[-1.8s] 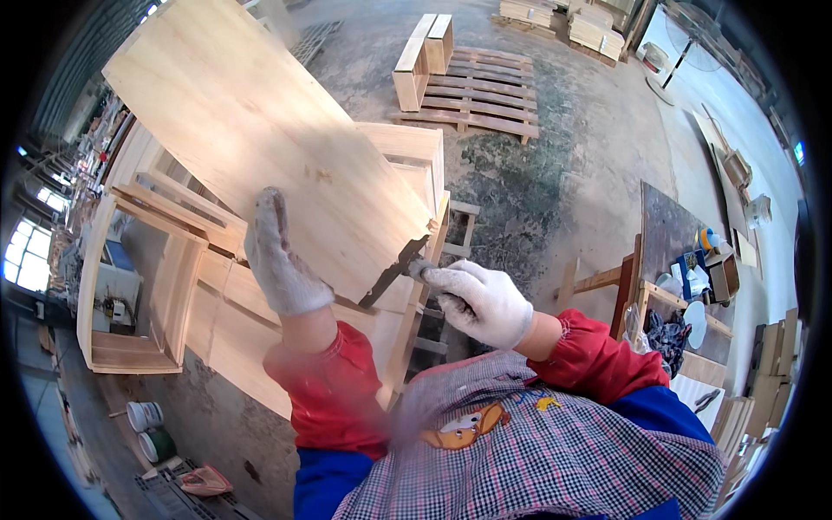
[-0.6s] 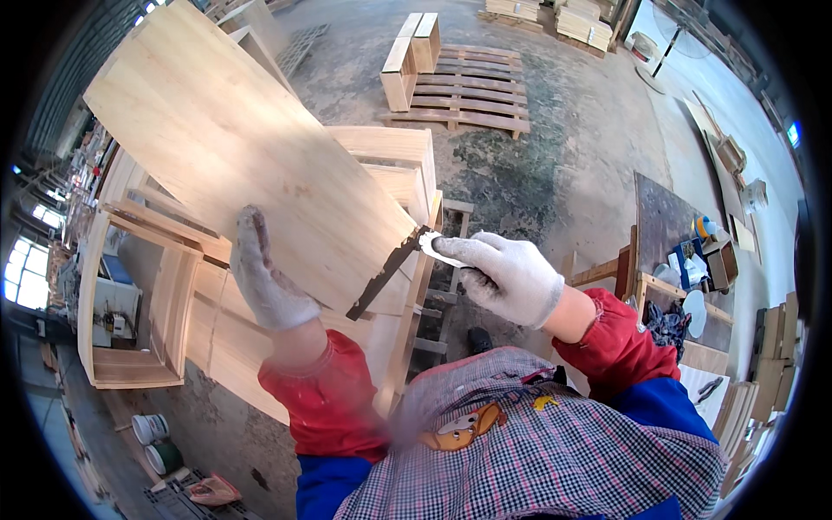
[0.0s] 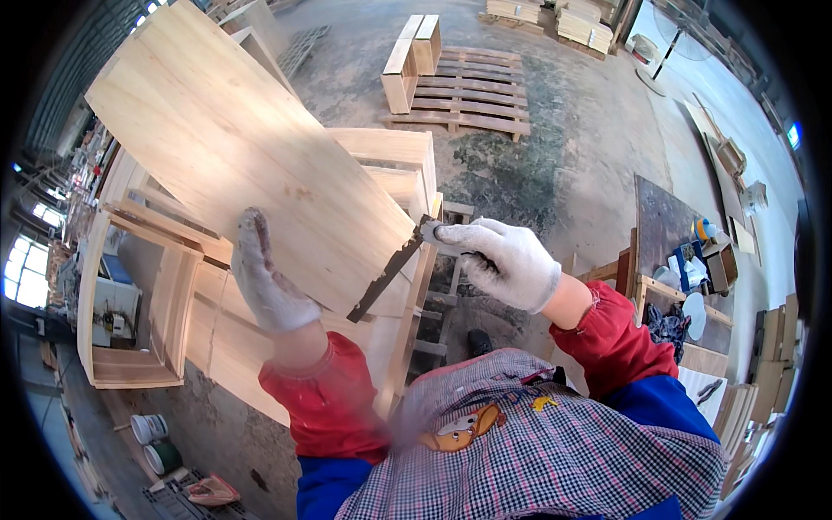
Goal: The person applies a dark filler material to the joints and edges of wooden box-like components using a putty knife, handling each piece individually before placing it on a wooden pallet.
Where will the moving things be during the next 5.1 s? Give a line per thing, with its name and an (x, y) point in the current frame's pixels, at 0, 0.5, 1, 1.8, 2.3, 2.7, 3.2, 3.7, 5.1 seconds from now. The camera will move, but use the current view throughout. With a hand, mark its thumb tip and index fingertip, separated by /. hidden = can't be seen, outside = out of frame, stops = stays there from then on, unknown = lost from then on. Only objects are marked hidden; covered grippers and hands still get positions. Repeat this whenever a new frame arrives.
putty knife with wooden handle: (445, 238) (459, 257) (376, 327) (467, 212) (266, 247) (265, 263) (263, 266) (271, 259) (237, 227)
wooden drawer frame: (254, 166) (258, 167) (259, 170) (259, 166) (292, 179) (291, 180) (289, 180) (288, 180) (288, 187)
left hand: (260, 243)/(244, 213) (249, 242)/(244, 212) (242, 234)/(250, 206) (308, 260)/(291, 225) (370, 277)/(366, 261) (362, 281)/(369, 261) (355, 286)/(370, 265) (374, 283)/(372, 265) (373, 285)/(376, 273)
right hand: (477, 262)/(447, 230) (494, 279)/(457, 250) (436, 342)/(387, 323) (504, 236)/(459, 197) (336, 297)/(250, 232) (321, 303)/(248, 250) (320, 304)/(257, 257) (327, 301)/(257, 254) (339, 276)/(249, 234)

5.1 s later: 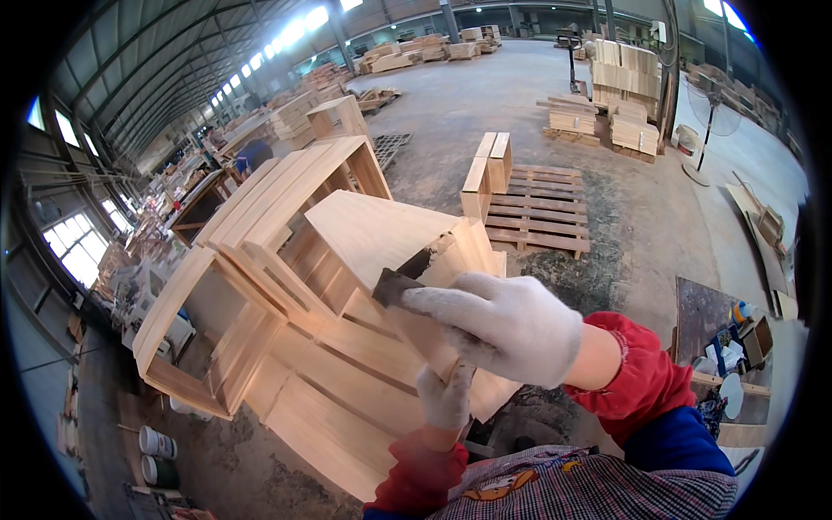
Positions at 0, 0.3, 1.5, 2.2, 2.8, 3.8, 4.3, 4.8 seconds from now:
putty knife with wooden handle: (406, 294) (412, 263) (406, 311) (479, 244) (497, 240) (500, 228) (478, 229) (445, 266)
wooden drawer frame: (410, 279) (413, 290) (411, 284) (422, 292) (424, 289) (424, 292) stops
right hand: (461, 334)/(418, 299) (463, 312)/(418, 267) (470, 351)/(412, 310) (516, 272)/(481, 238) (528, 273)/(499, 234) (529, 260)/(500, 223) (505, 267)/(476, 220) (505, 295)/(457, 270)

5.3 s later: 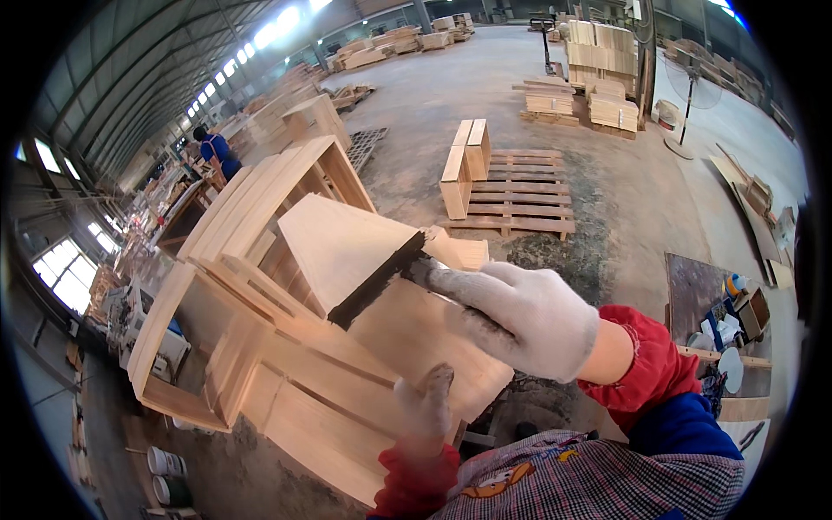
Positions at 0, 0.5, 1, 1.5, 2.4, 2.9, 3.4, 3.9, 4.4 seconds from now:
putty knife with wooden handle: (435, 282) (425, 293) (431, 260) (410, 230) (450, 331) (423, 323) (554, 295) (546, 311) (544, 320)
wooden drawer frame: (397, 296) (395, 294) (399, 294) (403, 299) (397, 279) (402, 282) (399, 299) (368, 303) (366, 296)
left hand: (441, 370)/(431, 359) (441, 365)/(436, 349) (443, 366)/(439, 354) (450, 368)/(451, 363) (473, 359)/(475, 336) (480, 360)/(479, 343) (421, 357)/(412, 339) (366, 333)/(365, 315) (338, 300)/(342, 284)
right hand: (468, 321)/(438, 275) (458, 328)/(426, 286) (499, 278)/(441, 256) (488, 275)/(424, 231) (489, 355)/(438, 312) (485, 362)/(436, 313) (571, 290)/(544, 259) (553, 294)/(533, 277) (551, 305)/(531, 287)

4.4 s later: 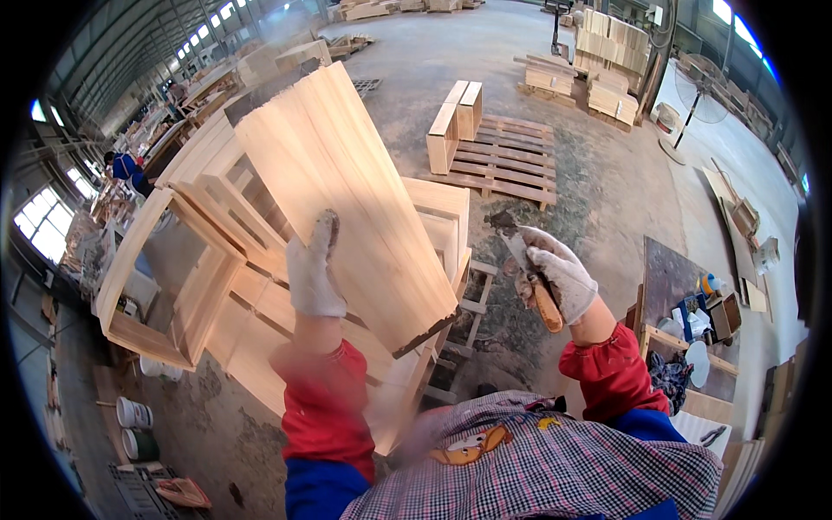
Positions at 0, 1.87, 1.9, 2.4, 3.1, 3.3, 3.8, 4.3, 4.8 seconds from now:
putty knife with wooden handle: (525, 264) (505, 285) (508, 285) (539, 305) (517, 312) (536, 324) (624, 305) (625, 249) (658, 213)
wooden drawer frame: (348, 214) (276, 268) (276, 266) (290, 241) (302, 276) (338, 253) (525, 187) (515, 151) (506, 148)
left hand: (320, 214)/(324, 202) (255, 272)/(266, 257) (246, 257)/(264, 244) (219, 237)/(227, 224) (186, 261)/(199, 246) (223, 250)/(241, 236) (481, 130)/(491, 128) (494, 124)/(500, 130) (502, 136)/(498, 145)
right hand: (533, 248)/(514, 231) (502, 260)/(494, 246) (505, 262)/(496, 247) (537, 281)/(531, 270) (512, 287)/(506, 277) (533, 297)/(531, 287) (628, 294)/(625, 290) (628, 236)/(625, 236) (660, 209)/(657, 206)

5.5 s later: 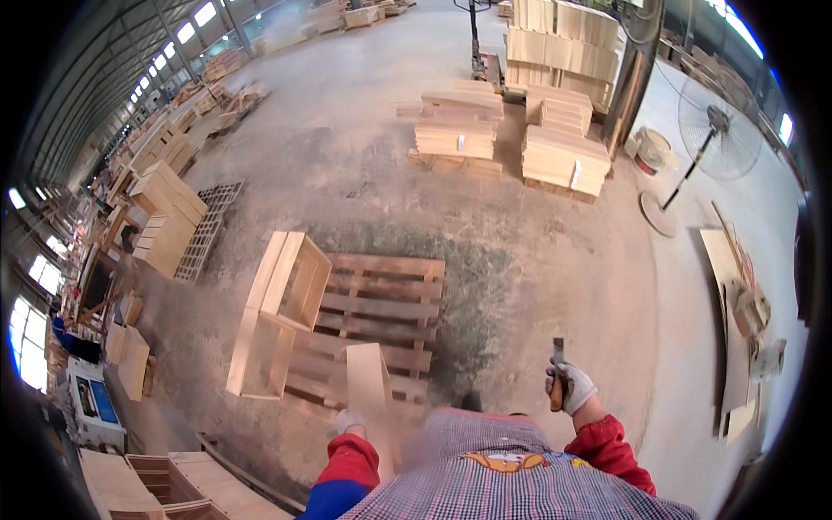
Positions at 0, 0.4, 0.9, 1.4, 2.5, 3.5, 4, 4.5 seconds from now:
putty knife with wooden handle: (558, 373) (578, 266) (460, 203) (410, 210) (370, 193) stops
wooden drawer frame: (373, 396) (398, 344) (411, 318) (391, 300) (366, 308) (336, 299) (330, 294) (315, 289)
left hand: (356, 399)/(353, 411) (374, 348)/(377, 363) (385, 329)/(393, 342) (366, 310)/(375, 325) (365, 322)/(370, 327) (327, 312)/(332, 315) (316, 308)/(322, 307) (396, 295)/(400, 297)
right hand: (560, 366)/(555, 360) (573, 256)/(572, 258) (453, 198)/(452, 200) (401, 210)/(403, 214) (366, 196)/(367, 200) stops

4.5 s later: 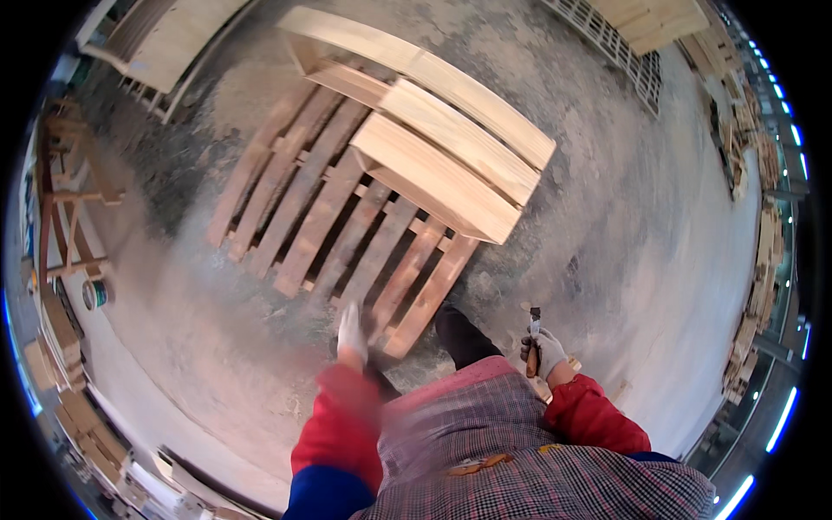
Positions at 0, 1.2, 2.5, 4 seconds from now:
putty knife with wooden handle: (534, 342) (125, 234) hidden hidden
left hand: (352, 307)/(357, 304) (121, 341)/(124, 334) unknown
right hand: (530, 332)/(529, 328) (115, 223)/(120, 218) unknown

